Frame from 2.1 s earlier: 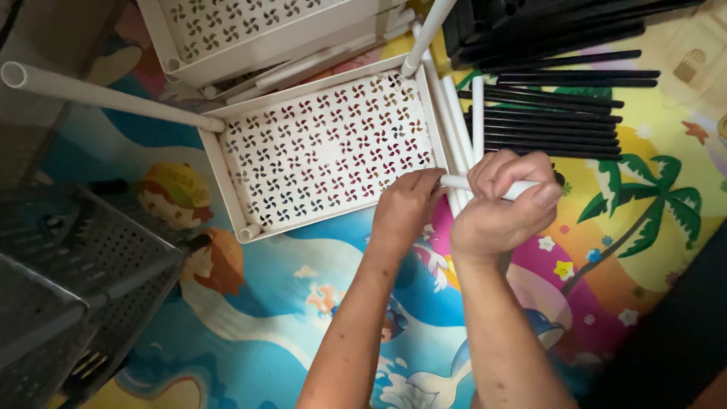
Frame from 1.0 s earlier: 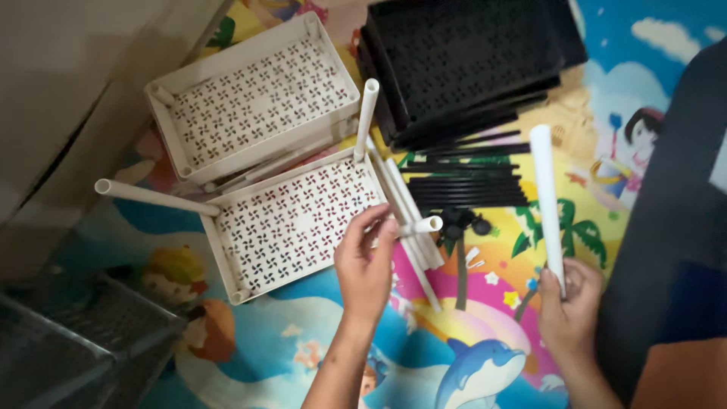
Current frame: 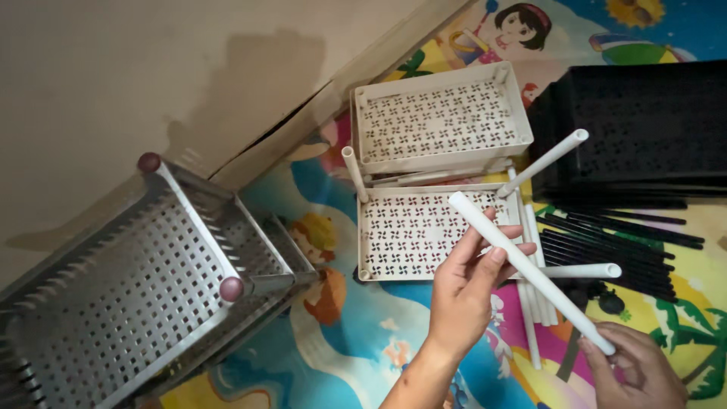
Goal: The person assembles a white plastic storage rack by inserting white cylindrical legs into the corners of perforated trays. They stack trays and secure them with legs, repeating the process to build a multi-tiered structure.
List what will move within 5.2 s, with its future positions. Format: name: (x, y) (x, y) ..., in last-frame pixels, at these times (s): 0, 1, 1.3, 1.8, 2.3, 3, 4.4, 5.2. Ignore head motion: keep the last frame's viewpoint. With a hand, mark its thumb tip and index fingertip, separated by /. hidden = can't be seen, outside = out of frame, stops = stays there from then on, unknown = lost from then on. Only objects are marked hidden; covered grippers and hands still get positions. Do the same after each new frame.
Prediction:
white perforated tray with legs: (435, 233) (452, 222) (449, 219) (451, 222) (464, 224) (478, 189) (523, 229) (498, 252)
white plastic tube leg: (571, 272) (571, 272) (571, 272) (571, 272) (623, 207) (709, 128) outside outside
white plastic tube leg: (530, 273) (381, 264) (310, 261) (344, 254) (406, 227) (513, 150) (406, 176) (351, 202)
left hand: (498, 248)/(494, 208) (381, 271)/(389, 259) (379, 283)/(365, 276) (396, 276)/(364, 250) (407, 250)/(426, 251) (452, 230)/(469, 249) (397, 241)/(420, 250) (374, 251)/(394, 260)
right hand: (591, 342)/(606, 328) (405, 268)/(404, 251) (362, 267)/(360, 249) (373, 257)/(370, 256) (468, 216)/(450, 217) (602, 119)/(539, 167) outside/(720, 198) (612, 234)/(595, 218)

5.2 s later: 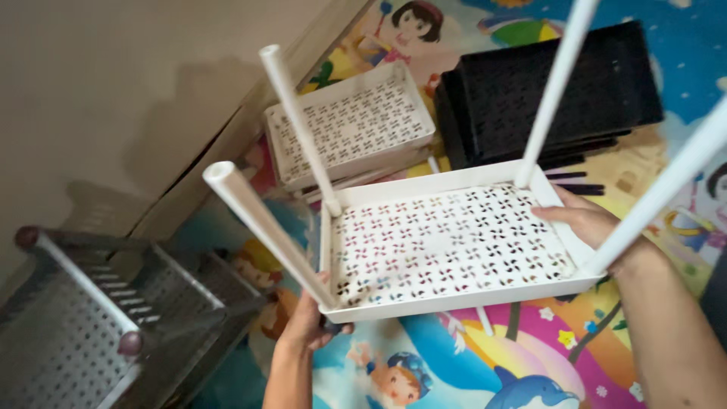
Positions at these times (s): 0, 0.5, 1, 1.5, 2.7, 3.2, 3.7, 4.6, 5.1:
white perforated tray with legs: (445, 243) (403, 261) (337, 262) (326, 213) hidden hidden hidden hidden hidden
white perforated tray: (350, 123) (350, 123) (350, 123) (350, 123) (361, 128) (366, 66) (515, 116) (525, 166) (538, 202)
white plastic tube leg: (665, 187) (630, 264) (562, 285) (488, 274) (466, 252) stops
white plastic tube leg: (273, 236) (292, 275) (268, 333) (280, 334) (300, 306) stops
left hand: (321, 272)/(347, 273) (326, 210)/(338, 214) (303, 241)/(302, 232) (302, 266)/(307, 267) (293, 279)/(308, 268) (294, 288)/(311, 286) (335, 254)/(322, 221) (410, 300)/(406, 268) (320, 256)/(378, 243)
right hand: (544, 205)/(529, 189) (555, 253)/(536, 216) (491, 268)/(479, 225) (439, 218)/(440, 199) (392, 148)/(386, 159) (421, 110)/(407, 118) (638, 158)/(599, 149) outside/(684, 35) outside

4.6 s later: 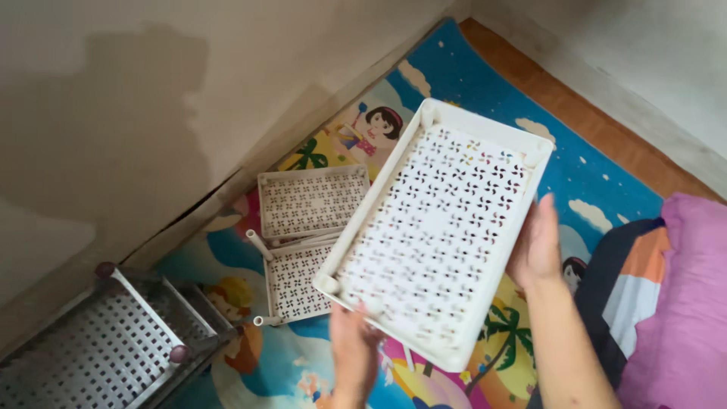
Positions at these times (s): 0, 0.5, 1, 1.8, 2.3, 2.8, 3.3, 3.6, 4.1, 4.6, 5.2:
white perforated tray: (436, 227) (438, 242) (435, 249) (450, 261) (469, 264) (439, 241) (440, 232) (438, 250) (439, 254) (364, 243) (346, 248)
left hand: (363, 302)/(359, 285) (310, 265)/(349, 262) (317, 274)/(344, 277) (294, 258)/(354, 265) (370, 270)/(392, 267) (349, 284)/(323, 266) (380, 304)/(329, 272) (468, 333)/(393, 308) (482, 345)/(405, 315) (262, 296)/(253, 281) (249, 295)/(251, 285)
right hand: (551, 197)/(506, 180) (583, 175)/(553, 146) (593, 206)/(555, 174) (624, 285)/(581, 208) (344, 356)/(365, 305) (553, 310)/(571, 247) (545, 247)/(529, 233) (503, 255)/(480, 255) (493, 256)/(473, 257) (457, 232)/(446, 233) (429, 235)/(427, 243)

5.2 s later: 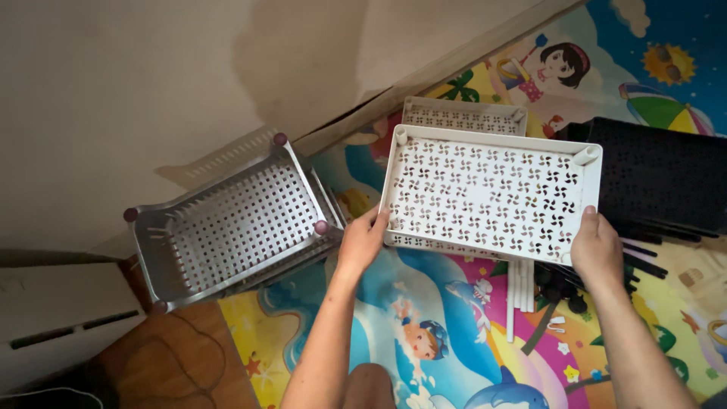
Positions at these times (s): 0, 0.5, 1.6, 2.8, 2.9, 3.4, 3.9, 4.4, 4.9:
white perforated tray: (488, 195) (482, 201) (454, 204) (455, 216) (454, 217) (454, 213) (462, 217) (460, 216) (455, 215)
left hand: (385, 210)/(385, 202) (388, 224)/(392, 214) (391, 202)/(378, 209) (397, 203)/(385, 207) (395, 204)/(384, 206) (390, 203)/(382, 208) (383, 138)/(377, 154) (386, 137)/(381, 159) (389, 130)/(383, 158)
right hand: (592, 208)/(580, 218) (586, 208)/(575, 219) (566, 214)/(558, 212) (547, 230)/(544, 231) (551, 208)/(545, 208) (556, 153)/(544, 167) (559, 156)/(544, 165) (557, 153)/(547, 173) (554, 150)/(542, 170)

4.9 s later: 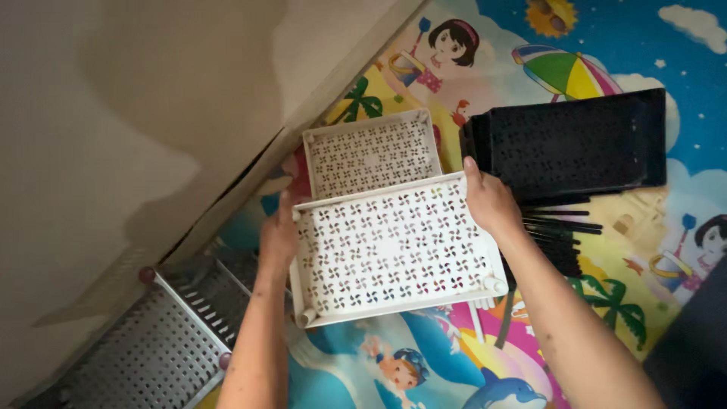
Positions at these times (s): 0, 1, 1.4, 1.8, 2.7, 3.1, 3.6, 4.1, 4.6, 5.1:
white perforated tray: (395, 248) (390, 248) (382, 241) (376, 238) (393, 272) stops
white plastic tube leg: hidden hidden (486, 328) (472, 317) (519, 298) (551, 322) (599, 322) (637, 376) outside (578, 367)
white plastic tube leg: hidden hidden hidden hidden (467, 266) (462, 266) (509, 291) (551, 323) (483, 317) (388, 268)
left hand: (287, 192)/(297, 214) (309, 234)/(281, 232) (312, 236)/(280, 242) (294, 236)/(269, 229) (480, 282)/(464, 277) (468, 276)/(454, 262) (521, 362)/(523, 354) outside outside (308, 354)/(317, 337)
right hand: (469, 160)/(467, 174) (479, 200)/(490, 191) (513, 203)/(496, 198) (468, 319)/(476, 315) (505, 343)/(512, 339) (542, 367)/(545, 358) (569, 370)/(565, 354) outside/(587, 386) outside (576, 396)/(552, 360)

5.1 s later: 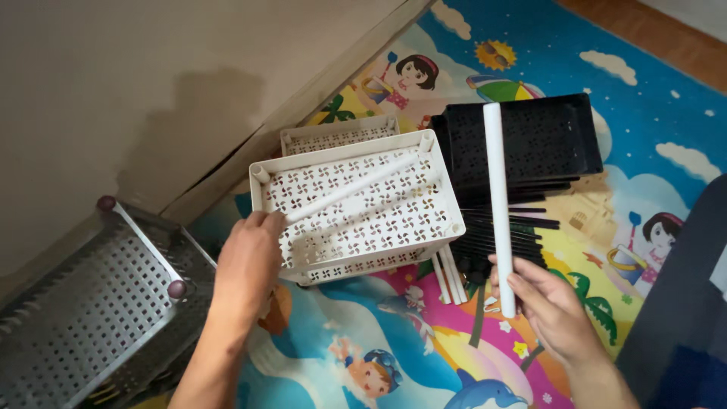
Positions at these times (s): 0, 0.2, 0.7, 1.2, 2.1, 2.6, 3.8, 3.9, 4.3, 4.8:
white perforated tray: (354, 207) (354, 207) (354, 207) (354, 207) (354, 207) (357, 189) (364, 192) stops
white plastic tube leg: (500, 210) (482, 197) (439, 229) (456, 212) (476, 60) (450, 32) (457, 52) (464, 52) (468, 59) (468, 59)
white plastic tube leg: (350, 190) (355, 214) (347, 212) (347, 212) (347, 212) (347, 212) (343, 152) (343, 163) (401, 162) (558, 168)
left hand: (271, 239)/(281, 226) (279, 238)/(283, 228) (444, 264)/(431, 210) (404, 197)/(367, 172) (396, 169)/(392, 162) (455, 115)/(444, 90) (374, 158)/(371, 135) (367, 161)/(365, 145) (421, 160)/(423, 143) (455, 189)/(452, 165)
right hand: (513, 279)/(494, 259) (501, 272)/(483, 253) (482, 291)/(476, 264) (549, 231)/(527, 230) (517, 46)/(520, 56) (471, 13)/(474, 22) outside/(474, 39) outside/(471, 41) (476, 140)/(475, 114) (682, 161)/(680, 150)

